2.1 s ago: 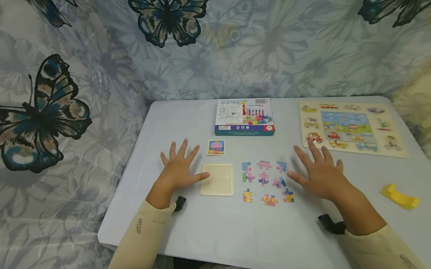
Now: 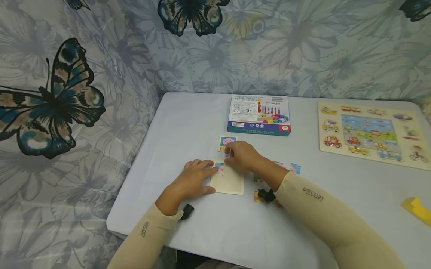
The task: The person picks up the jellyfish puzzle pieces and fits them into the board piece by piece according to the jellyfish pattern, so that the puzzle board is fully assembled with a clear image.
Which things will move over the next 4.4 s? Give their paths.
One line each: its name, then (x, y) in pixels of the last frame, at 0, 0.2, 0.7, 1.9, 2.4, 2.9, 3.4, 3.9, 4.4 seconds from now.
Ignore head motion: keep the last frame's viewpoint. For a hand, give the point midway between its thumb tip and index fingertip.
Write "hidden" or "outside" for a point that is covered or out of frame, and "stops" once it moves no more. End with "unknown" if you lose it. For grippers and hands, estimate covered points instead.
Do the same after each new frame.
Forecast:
pink jellyfish-head edge puzzle piece: (278, 164) (277, 165) (275, 165) (228, 168) stops
light blue corner puzzle piece: (296, 168) (296, 168) (296, 168) (296, 168) (294, 167) (293, 166) (240, 167) (237, 167) (237, 168)
left hand: (223, 179) (223, 180) (224, 181) (225, 180) (226, 179) (234, 180) stops
right hand: (232, 159) (258, 157) (279, 165) (235, 163) (282, 160) (297, 169) (247, 166) (242, 167) (246, 162)

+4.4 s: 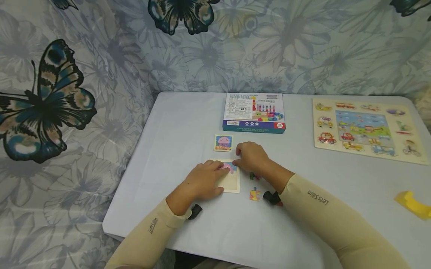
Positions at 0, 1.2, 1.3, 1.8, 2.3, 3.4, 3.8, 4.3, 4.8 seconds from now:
green and pink edge puzzle piece: (254, 176) (218, 174) stops
pink and purple center puzzle piece: (271, 177) (271, 177) (271, 177) (271, 177) hidden (269, 177) (237, 173) (222, 176) (222, 175)
left hand: (233, 179) (214, 187) (214, 186) (216, 182) (216, 181) (227, 172) stops
right hand: (241, 161) (228, 174) (224, 174) (223, 170) (224, 170) (274, 179) (246, 170) (229, 171) (230, 168)

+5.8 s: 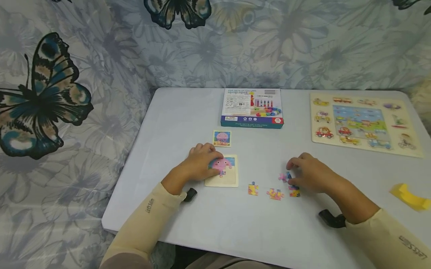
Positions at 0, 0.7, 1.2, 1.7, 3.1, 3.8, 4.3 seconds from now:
blue and pink edge puzzle piece: (286, 177) (243, 169) (228, 170) (229, 169) hidden hidden hidden
yellow corner puzzle piece: (253, 189) (253, 189) (253, 189) (253, 189) (214, 179) stops
left hand: (229, 166) (233, 168) (234, 166) (235, 166) (219, 162) (219, 162) (218, 167)
right hand: (293, 178) (253, 167) (237, 168) (241, 166) (222, 177) (219, 172) (220, 172)

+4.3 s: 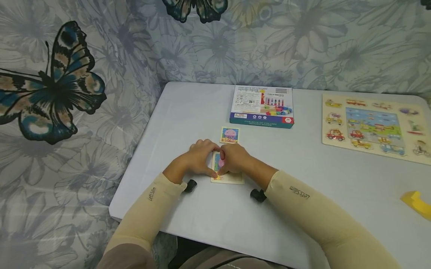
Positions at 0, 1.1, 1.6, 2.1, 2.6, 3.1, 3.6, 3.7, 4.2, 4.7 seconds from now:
orange and pink edge puzzle piece: hidden (273, 194) (231, 176) stops
blue and yellow corner puzzle piece: (301, 190) (301, 190) (301, 190) (301, 190) (301, 190) (301, 190) (304, 194) (300, 192) (242, 180) (237, 177)
left hand: (225, 164) (228, 174) (229, 173) (230, 171) (231, 172) (231, 172) (239, 174) stops
right hand: (227, 168) (281, 195) (240, 177) (233, 177) (239, 172) (283, 180) (309, 198) (306, 197) (249, 182) (241, 187)

